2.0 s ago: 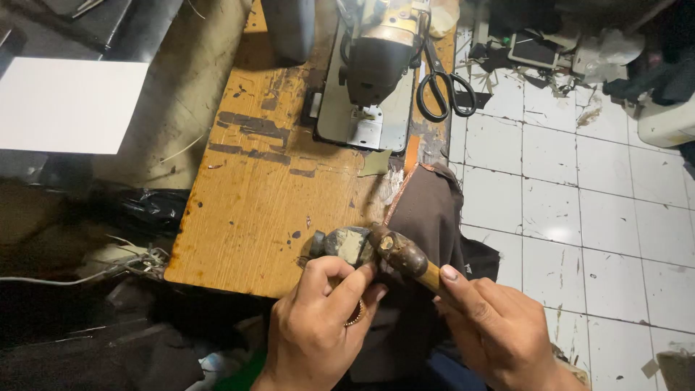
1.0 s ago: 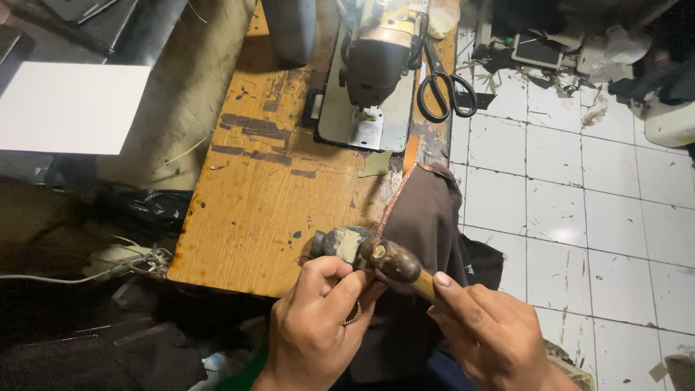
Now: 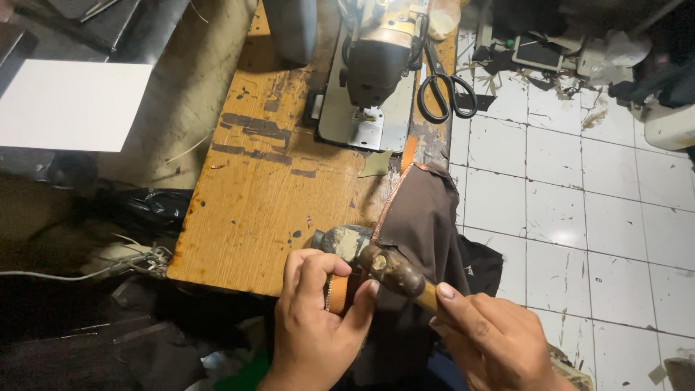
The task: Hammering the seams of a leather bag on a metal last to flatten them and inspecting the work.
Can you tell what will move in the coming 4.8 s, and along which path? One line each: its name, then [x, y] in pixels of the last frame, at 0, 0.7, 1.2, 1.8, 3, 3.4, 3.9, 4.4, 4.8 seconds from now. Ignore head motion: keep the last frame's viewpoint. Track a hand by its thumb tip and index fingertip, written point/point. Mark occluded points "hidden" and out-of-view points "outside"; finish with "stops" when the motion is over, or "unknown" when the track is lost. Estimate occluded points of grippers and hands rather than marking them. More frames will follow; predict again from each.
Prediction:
wooden-handled hammer: [415, 286] [403, 285] [400, 288] [402, 269] [409, 274] [402, 274] [402, 279] [429, 254] [443, 155]
brown leather bag with dark lining: [418, 258] [413, 261] [411, 260] [412, 264] [413, 262] [411, 260] [411, 261] [409, 271] [426, 269]
left hand: [370, 283]/[343, 273] [368, 288]/[337, 268] [369, 288]/[337, 270] [361, 292]/[342, 273] [365, 305]/[379, 256] [363, 305]/[382, 262] [360, 307]/[378, 270] [362, 298]/[380, 264] [369, 331]/[390, 308]
right hand: [438, 318]/[446, 287] [434, 317]/[434, 287] [433, 321]/[432, 289] [429, 303]/[433, 266] [433, 301]/[439, 273] [430, 300]/[431, 272] [428, 310]/[433, 277] [449, 301]/[459, 254] [455, 183]/[457, 157]

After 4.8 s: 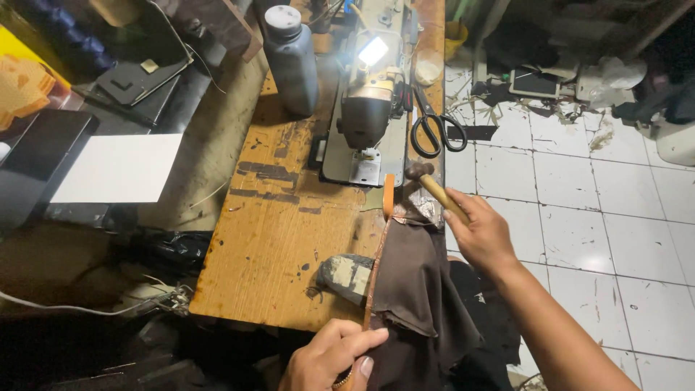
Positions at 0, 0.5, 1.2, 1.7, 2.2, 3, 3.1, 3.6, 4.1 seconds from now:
wooden-handled hammer: [434, 190] [418, 203] [424, 207] stops
brown leather bag with dark lining: [415, 295] [427, 300] [486, 341] [491, 365] [494, 375] [485, 374] [517, 389] outside outside
metal shoe last: [350, 277] [350, 277] [350, 277] [350, 277] [350, 277] [364, 280] [364, 278] [349, 274] [349, 274]
left hand: [365, 355]/[384, 333] outside/[409, 363] outside unknown
right hand: [448, 215]/[448, 191] [429, 231]/[431, 205] [546, 291]/[484, 269] [533, 320]/[531, 335] [567, 338]/[558, 351] [584, 349]/[577, 364] [626, 361]/[609, 380] outside outside

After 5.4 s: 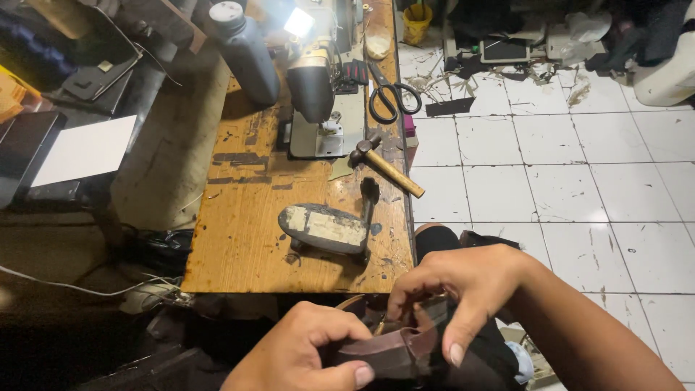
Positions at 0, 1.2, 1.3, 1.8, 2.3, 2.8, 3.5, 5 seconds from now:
wooden-handled hammer: [384, 167] [384, 167] [384, 167] [384, 167] [380, 149] [433, 117] [365, 132] [379, 197]
brown leather bag with dark lining: [407, 342] [393, 254] [388, 249] [384, 221] [373, 213] [375, 212] [367, 235] [363, 214]
left hand: [370, 371]/[371, 362] [318, 262]/[310, 246] [315, 256]/[306, 238] [320, 244]/[307, 232] [323, 245]/[307, 237] [323, 244]/[309, 236] [331, 242]/[311, 232] [327, 235]/[317, 222]
right hand: [458, 358]/[397, 324] [333, 215]/[324, 202] [331, 211]/[310, 197] [380, 139]/[368, 132] [400, 176]/[395, 170] [445, 126]/[446, 134] [343, 177]/[360, 174] [403, 231]/[396, 190]

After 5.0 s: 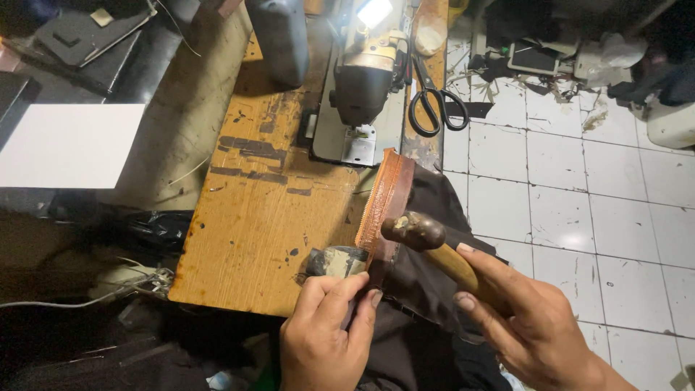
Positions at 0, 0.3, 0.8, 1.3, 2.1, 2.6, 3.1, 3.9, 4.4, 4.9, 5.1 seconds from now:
wooden-handled hammer: [443, 256] [420, 269] [419, 265] [413, 277] [414, 282] [418, 283] [409, 291] [408, 289] [409, 296] stops
left hand: [374, 293]/[365, 276] [371, 293]/[365, 276] [373, 292]/[366, 272] [375, 292]/[367, 273] [373, 297]/[362, 283] [373, 295]/[363, 281] [371, 302]/[354, 290] [368, 302]/[358, 288] [366, 304]/[358, 287] [365, 313]/[351, 296] [366, 313]/[354, 293]
right hand: [466, 303]/[466, 254] [448, 311]/[447, 263] [447, 310]/[447, 260] [438, 313]/[439, 274] [437, 314]/[440, 278] [440, 315]/[447, 279] [435, 321]/[436, 285] [435, 321]/[437, 285] [439, 324]/[440, 292] [433, 327]/[434, 292] [432, 327]/[435, 292]

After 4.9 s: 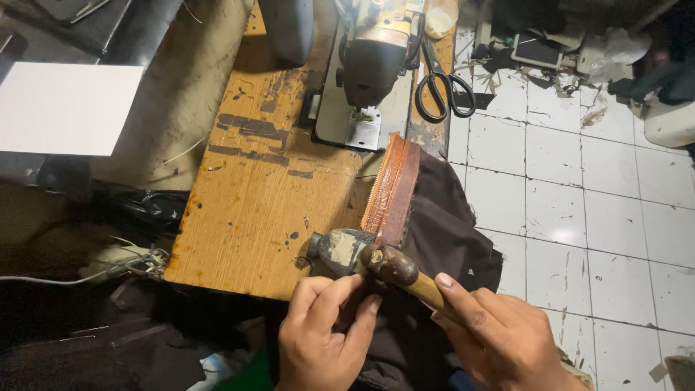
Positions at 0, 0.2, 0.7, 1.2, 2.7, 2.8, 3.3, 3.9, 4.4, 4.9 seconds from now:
left hand: [373, 297]/[359, 279] [374, 297]/[362, 277] [375, 297]/[363, 278] [373, 296]/[362, 280] [378, 283]/[372, 265] [384, 286]/[373, 264] [380, 285]/[374, 265] [375, 289]/[376, 262] [376, 292]/[366, 277] [373, 296]/[369, 280]
right hand: [442, 313]/[445, 277] [440, 313]/[446, 277] [451, 315]/[460, 278] [447, 316]/[446, 283] [442, 308]/[450, 269] [445, 305]/[453, 269] [444, 304]/[450, 269] [454, 311]/[454, 285] [446, 309]/[447, 286] [445, 311]/[451, 282]

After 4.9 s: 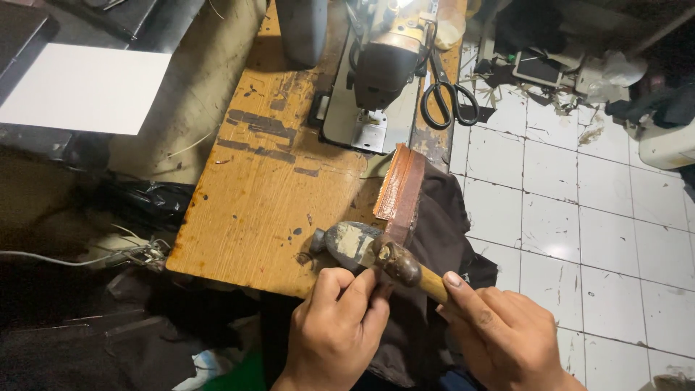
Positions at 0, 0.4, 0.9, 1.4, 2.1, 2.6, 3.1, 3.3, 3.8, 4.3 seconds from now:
left hand: [376, 288]/[373, 271] [383, 289]/[376, 269] [389, 281]/[378, 272] [385, 285]/[373, 268] [378, 287]/[373, 267] [384, 279]/[379, 262] [386, 282]/[374, 263] [386, 281]/[378, 263] [381, 280]/[378, 263] [386, 285]/[372, 267]
right hand: [446, 306]/[453, 276] [445, 314]/[457, 289] [443, 306]/[459, 275] [442, 302]/[452, 269] [443, 309]/[456, 274] [446, 307]/[458, 269] [440, 299]/[452, 262] [443, 297]/[454, 259] [446, 306]/[455, 266] [445, 307]/[451, 270]

